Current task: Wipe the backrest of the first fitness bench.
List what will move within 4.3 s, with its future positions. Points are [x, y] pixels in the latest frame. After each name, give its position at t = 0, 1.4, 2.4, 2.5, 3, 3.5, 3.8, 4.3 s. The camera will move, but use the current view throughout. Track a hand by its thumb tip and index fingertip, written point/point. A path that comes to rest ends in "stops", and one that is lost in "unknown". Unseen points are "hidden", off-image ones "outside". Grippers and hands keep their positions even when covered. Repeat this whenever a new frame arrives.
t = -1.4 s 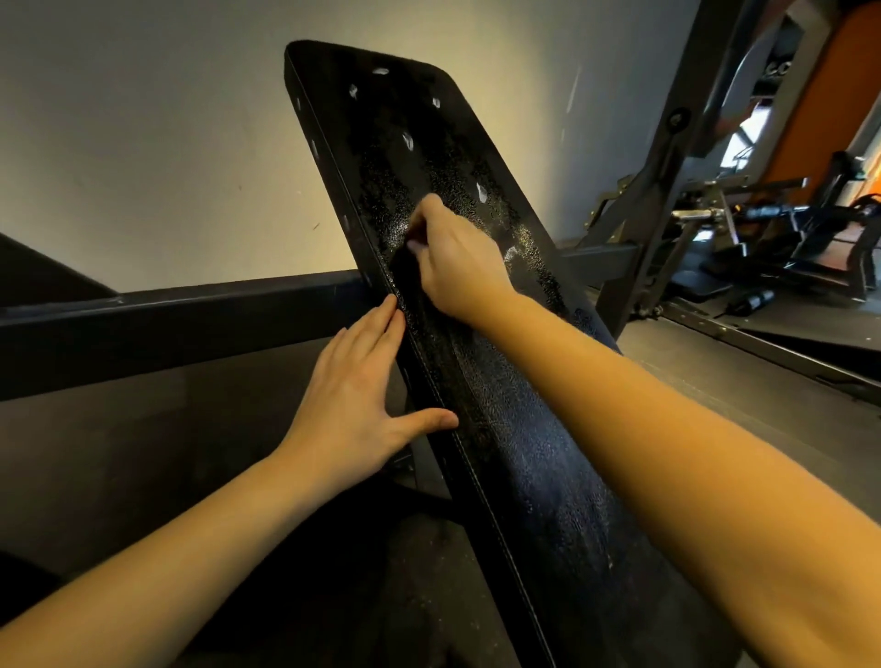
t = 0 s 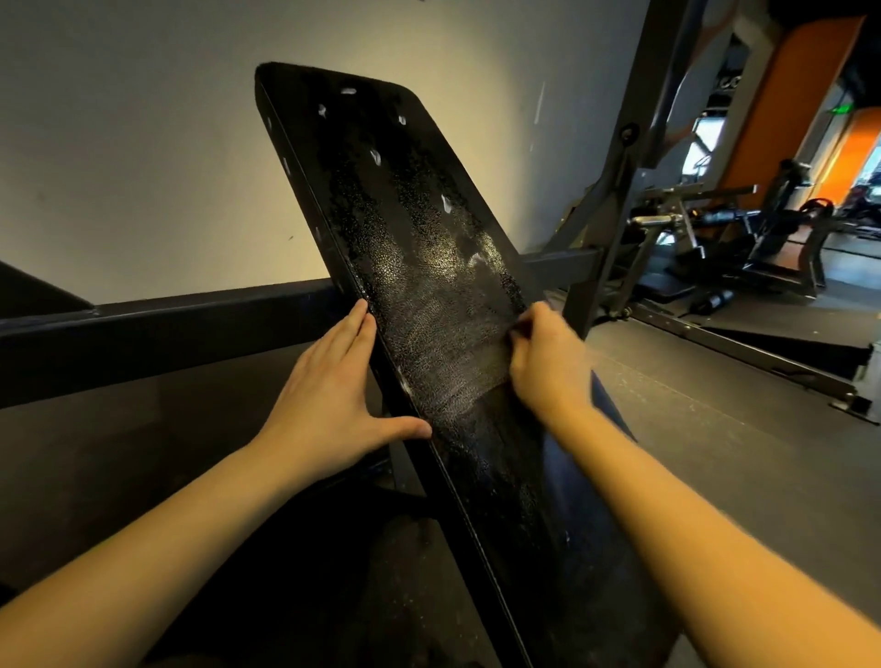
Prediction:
dark red cloth: [520, 328] [495, 393] hidden hidden [446, 289] [493, 230] [464, 287] [466, 273]
left hand: [443, 426]/[372, 300] [443, 423]/[394, 346] [371, 254]/[363, 222] stops
right hand: [517, 333]/[522, 327] [501, 396]/[493, 385] [386, 240]/[396, 261] [390, 297]/[394, 300] [437, 285]/[443, 288] [481, 224]/[490, 230] [455, 285]/[465, 291] [454, 268]/[466, 276]

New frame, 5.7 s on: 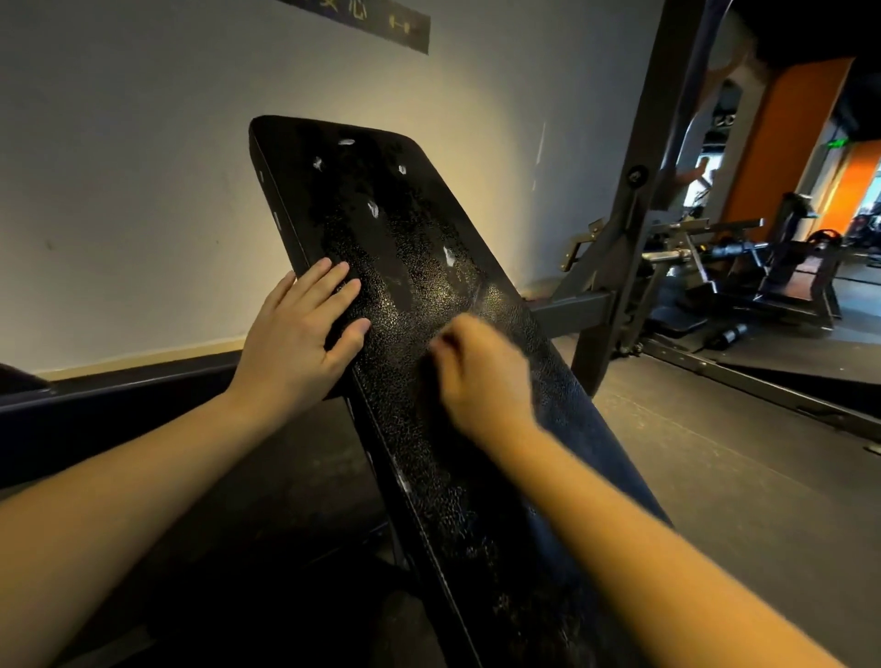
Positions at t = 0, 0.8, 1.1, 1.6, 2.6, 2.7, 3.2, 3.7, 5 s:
dark red cloth: [443, 346] [573, 410] [460, 454] [548, 395] [610, 479] [559, 503] outside [609, 579] [562, 624]
left hand: [363, 316]/[356, 277] [366, 323]/[356, 289] [400, 433]/[383, 384] [413, 480]/[388, 395] [413, 496]/[395, 422] [415, 497]/[397, 422] outside/[449, 530] outside/[465, 590] outside/[449, 537]
right hand: [433, 340]/[441, 349] [565, 401]/[573, 408] [455, 452]/[462, 453] [532, 375]/[530, 383] [632, 511]/[618, 480] [575, 552]/[563, 513] outside [640, 632]/[627, 582] outside/[573, 631]

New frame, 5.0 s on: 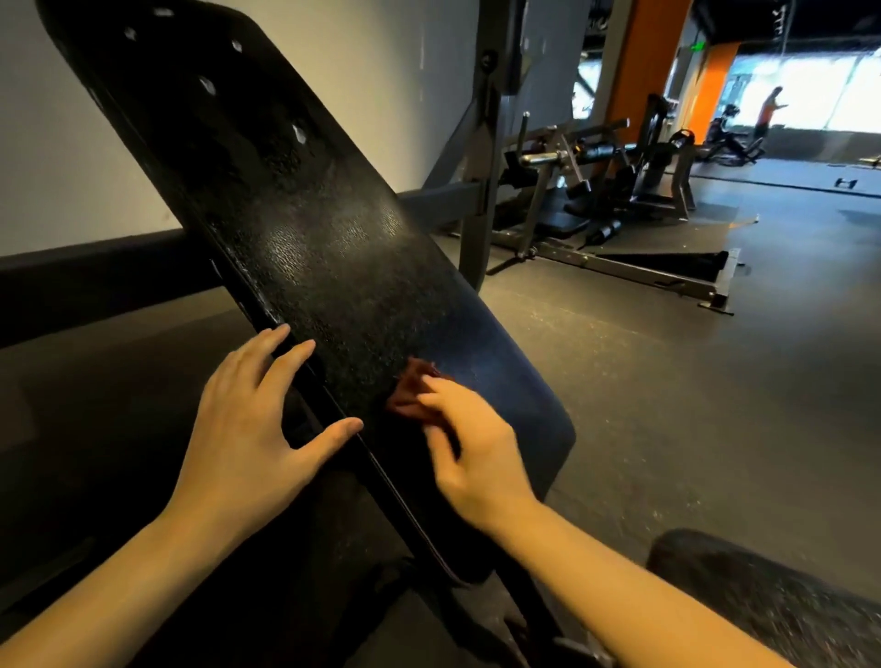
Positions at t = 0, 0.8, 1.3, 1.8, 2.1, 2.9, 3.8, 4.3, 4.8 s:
dark red cloth: [412, 390] [341, 219] [325, 155] [248, 153] [210, 109] [352, 147] [337, 165] [297, 112] [263, 112]
left hand: [355, 422]/[314, 342] [240, 246]/[214, 200] [210, 205]/[187, 161] [224, 135]/[218, 117] [225, 102]/[203, 81] [175, 107]/[160, 89] [162, 105]/[141, 74] stops
right hand: [432, 427]/[420, 393] [360, 236]/[346, 219] [337, 163]/[332, 155] [242, 118]/[246, 120] [249, 121]/[231, 108] [342, 113]/[348, 117] [330, 157]/[327, 163] [291, 103]/[294, 111] [257, 96]/[259, 102]

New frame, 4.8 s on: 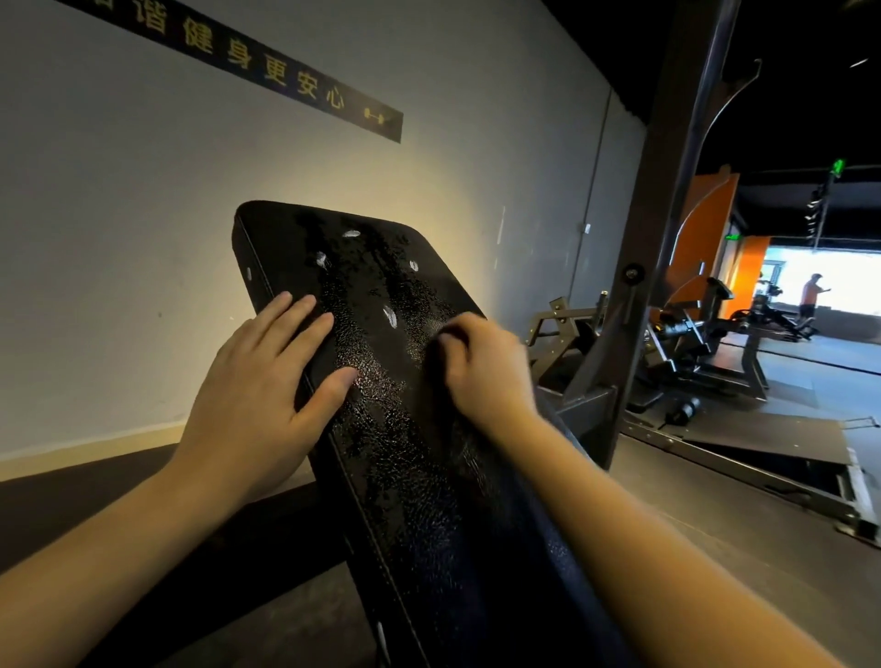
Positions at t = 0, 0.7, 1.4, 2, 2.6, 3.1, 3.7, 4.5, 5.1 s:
dark red cloth: [443, 347] [419, 424] [473, 338] [460, 298] [395, 297] [354, 347] [417, 289] [387, 302] [354, 353]
left hand: [349, 363]/[332, 310] [328, 363]/[330, 323] [326, 372]/[322, 321] [323, 374]/[322, 320] [326, 382]/[312, 315] [326, 383]/[312, 315] [325, 385]/[315, 319] stops
right hand: [444, 333]/[439, 334] [401, 419]/[392, 417] [457, 333]/[458, 334] [445, 298]/[447, 298] [380, 294]/[380, 296] [335, 342]/[330, 345] [406, 282]/[407, 284] [376, 300]/[374, 304] [334, 357]/[331, 355]

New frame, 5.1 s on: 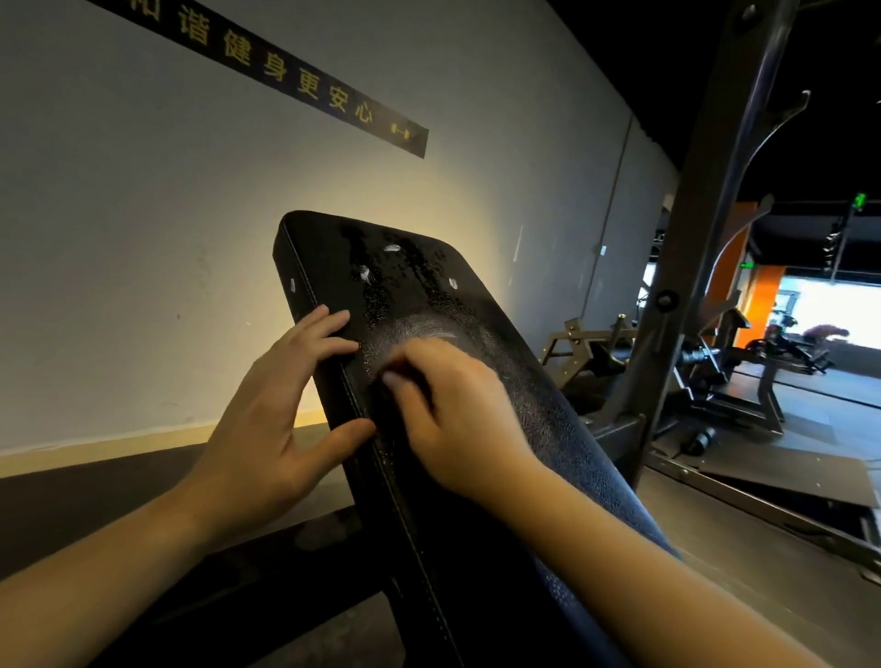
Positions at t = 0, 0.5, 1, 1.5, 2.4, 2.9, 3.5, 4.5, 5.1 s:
dark red cloth: [403, 375] [434, 382] [451, 315] [489, 316] [444, 393] [348, 304] [356, 305] [342, 259] [402, 232]
left hand: [373, 414]/[364, 338] [377, 415]/[365, 339] [378, 411]/[366, 336] [379, 413]/[365, 333] [365, 410]/[337, 323] [368, 407]/[315, 284] [357, 384]/[315, 285] stops
right hand: [383, 377]/[379, 375] [425, 377]/[423, 379] [441, 314]/[440, 314] [489, 311]/[495, 316] [418, 392]/[409, 388] [333, 302]/[326, 296] [335, 306]/[327, 304] [334, 260]/[330, 261] [395, 234]/[399, 236]

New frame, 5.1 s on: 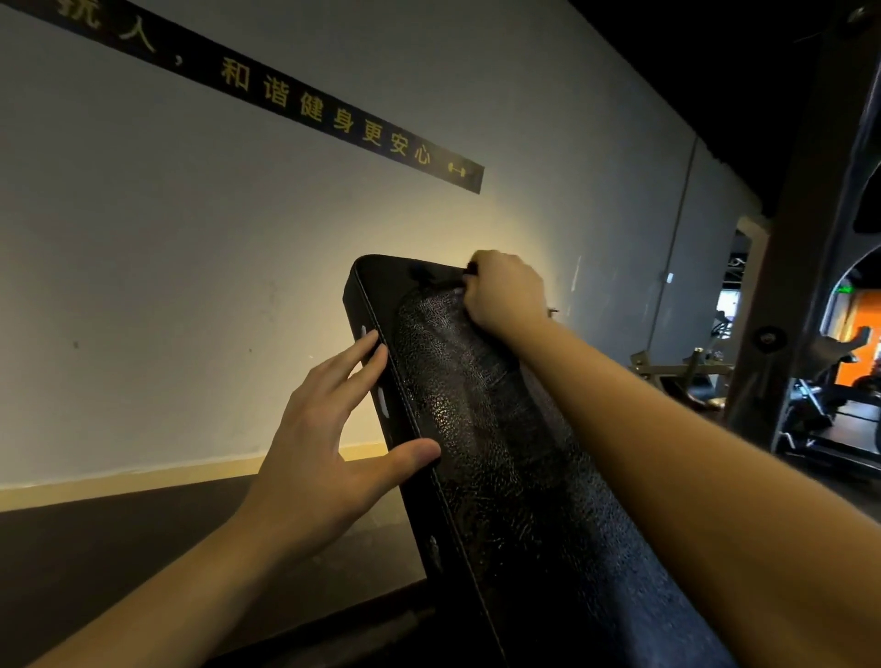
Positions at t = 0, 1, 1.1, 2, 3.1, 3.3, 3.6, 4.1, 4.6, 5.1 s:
dark red cloth: [471, 271] [475, 269] [471, 268] [492, 356] [520, 404] [552, 325] [468, 409] [464, 443] [468, 421] [402, 305]
right hand: [465, 273]/[468, 275] [472, 270]/[473, 273] [473, 270]/[474, 273] [478, 351]/[472, 350] [508, 400]/[502, 399] [545, 322]/[546, 327] [446, 413]/[437, 407] [444, 445]/[436, 440] [457, 426]/[446, 422] [393, 304]/[388, 298]

